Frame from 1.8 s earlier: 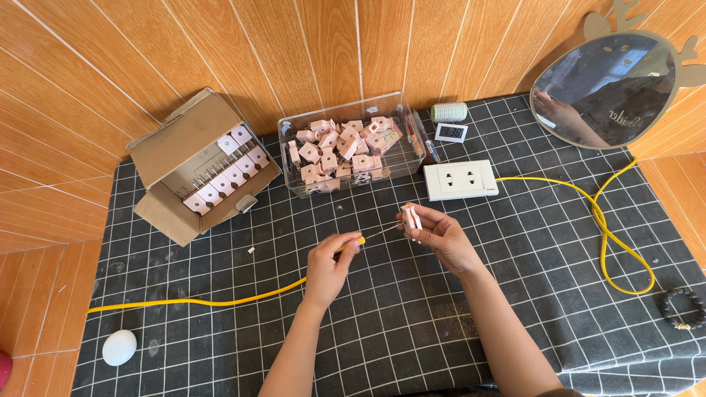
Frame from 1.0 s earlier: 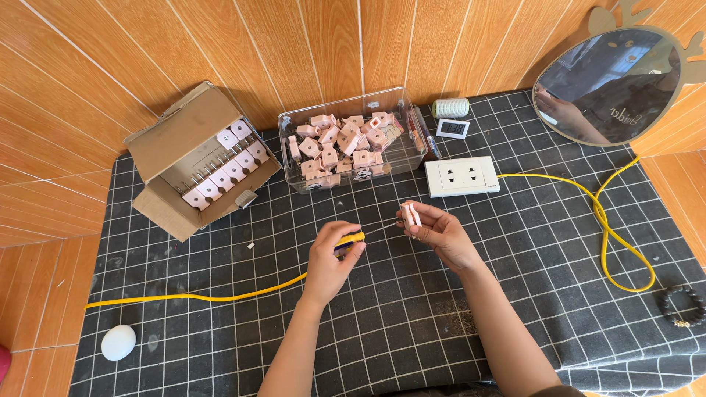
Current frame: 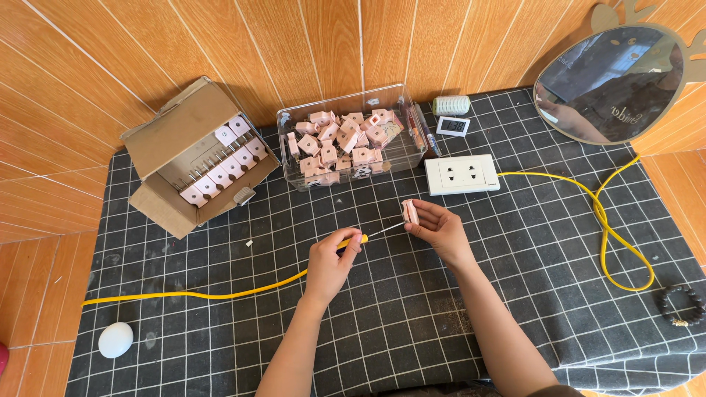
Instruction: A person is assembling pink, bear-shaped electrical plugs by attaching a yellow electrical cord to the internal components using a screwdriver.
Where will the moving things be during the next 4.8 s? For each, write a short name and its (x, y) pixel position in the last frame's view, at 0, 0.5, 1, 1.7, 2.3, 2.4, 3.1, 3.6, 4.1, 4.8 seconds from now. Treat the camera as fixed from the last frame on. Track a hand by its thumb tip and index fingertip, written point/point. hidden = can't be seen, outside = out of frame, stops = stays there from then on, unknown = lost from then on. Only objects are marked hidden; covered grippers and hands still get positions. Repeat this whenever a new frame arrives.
pink plug cover half: (414, 212) (423, 207) (444, 213) (453, 217) stops
right hand: (403, 229)/(411, 200) (421, 212)/(422, 199) (442, 212)/(445, 198) (412, 220)/(407, 216) (407, 225)/(405, 220) (408, 222)/(405, 218) stops

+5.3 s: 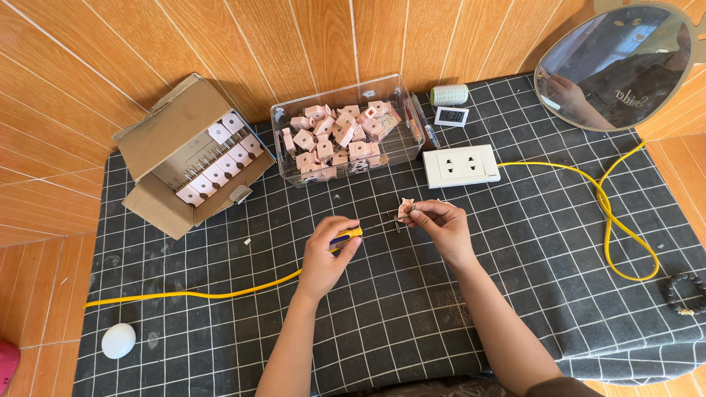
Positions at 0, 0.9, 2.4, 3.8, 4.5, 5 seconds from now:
yellow-handled screwdriver: (356, 232) (342, 228) stops
pink plug body half: (406, 211) (407, 209) (407, 209) (409, 210) (431, 198) (431, 198)
metal plug prong: (397, 226) (387, 232) (382, 248) stops
left hand: (358, 237)/(358, 222) (336, 224)/(341, 221) (334, 225)/(340, 222) (335, 222)/(340, 220) (335, 222)/(340, 220) (348, 227)/(348, 221)
right hand: (411, 213)/(408, 209) (390, 236)/(387, 231) (410, 211)/(406, 209) (411, 212)/(409, 203) (417, 209)/(419, 203) (423, 202)/(420, 195)

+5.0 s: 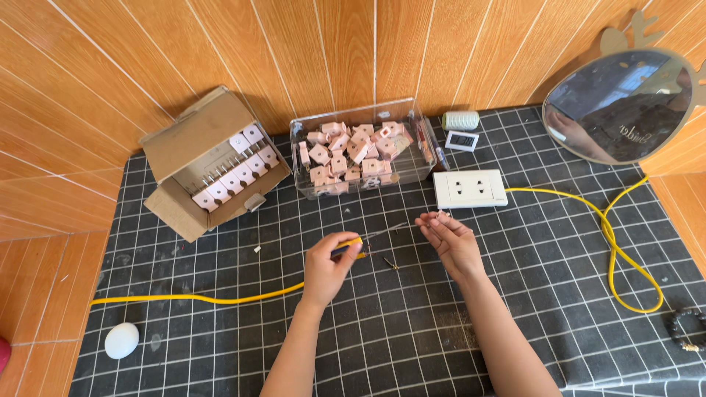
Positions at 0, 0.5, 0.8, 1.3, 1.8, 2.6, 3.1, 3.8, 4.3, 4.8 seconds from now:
yellow-handled screwdriver: (356, 241) (366, 246) (366, 246) (366, 249) (369, 248) (367, 247) (368, 246) (365, 251) (325, 230) (328, 230)
left hand: (359, 240)/(359, 235) (369, 250)/(369, 240) (368, 251)/(370, 241) (367, 252)/(372, 245) (373, 253)/(374, 239) (363, 247)/(367, 240) (366, 250)/(370, 236) (356, 242)/(365, 248) (324, 234)/(322, 225) (348, 239)/(350, 231)
right hand: (432, 220)/(430, 213) (433, 223)/(429, 215) (430, 227)/(426, 217) (424, 230)/(423, 223) (423, 229)/(423, 224) (419, 232)/(418, 226) (420, 230)/(419, 225) (419, 230)/(419, 223) (425, 225)/(423, 219) (424, 226)/(421, 219)

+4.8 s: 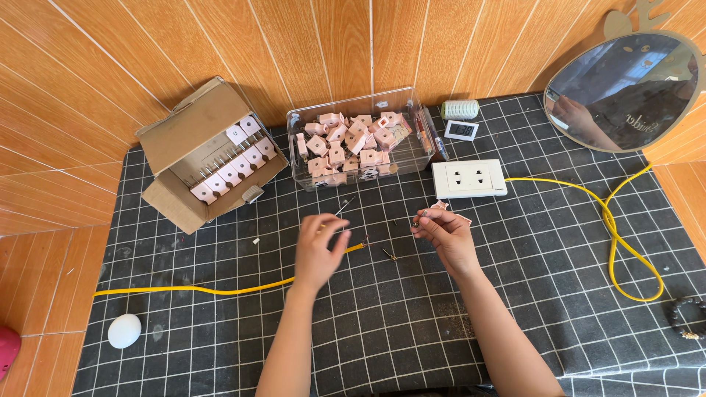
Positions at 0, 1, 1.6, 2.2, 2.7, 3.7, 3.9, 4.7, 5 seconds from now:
yellow-handled screwdriver: (330, 218) (330, 218) (330, 218) (330, 218) (330, 218) (330, 218) (327, 219) (350, 224) (357, 227)
yellow electrical cord: (226, 292) (226, 292) (227, 290) (236, 287) (237, 287) (236, 285) (241, 281) (254, 265) (254, 264)
metal plug prong: (415, 224) (387, 244) (394, 239) (389, 247) (387, 249) (391, 244) (395, 241) (418, 225) (415, 226)
left hand: (346, 232)/(348, 224) (385, 250)/(384, 245) (358, 250)/(361, 244) (373, 257)/(383, 251) (374, 259)/(385, 255) (376, 252)/(379, 247) (333, 234)/(333, 220) (358, 242)/(353, 223) (360, 244)/(363, 231)
right hand: (423, 219)/(420, 212) (389, 246)/(387, 240) (400, 235)/(397, 232) (395, 241)/(390, 241) (393, 244)/(389, 242) (394, 235)/(390, 233) (402, 230)/(398, 226) (424, 218)/(421, 215) (422, 219)/(420, 216)

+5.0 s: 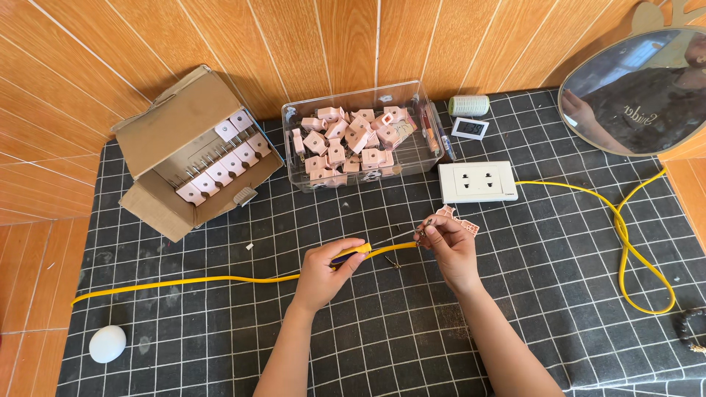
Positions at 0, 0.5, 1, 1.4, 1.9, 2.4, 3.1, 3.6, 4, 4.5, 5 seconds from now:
yellow-handled screwdriver: (364, 248) (366, 255) (364, 258) (367, 255) (367, 258) (368, 256) (369, 255) (369, 257) (372, 260) (349, 240) (348, 238)
yellow electrical cord: (247, 279) (246, 285) (245, 287) (245, 288) (245, 288) (246, 288) (247, 289) (246, 292) stops
left hand: (363, 255)/(366, 241) (361, 257)/(367, 249) (356, 251)/(364, 257) (366, 257)/(370, 249) (362, 255)/(365, 246) (361, 252)/(366, 239) (364, 254)/(362, 233) (363, 255)/(371, 243) (366, 256)/(377, 248) (346, 241)/(350, 229) (350, 244)/(351, 233)

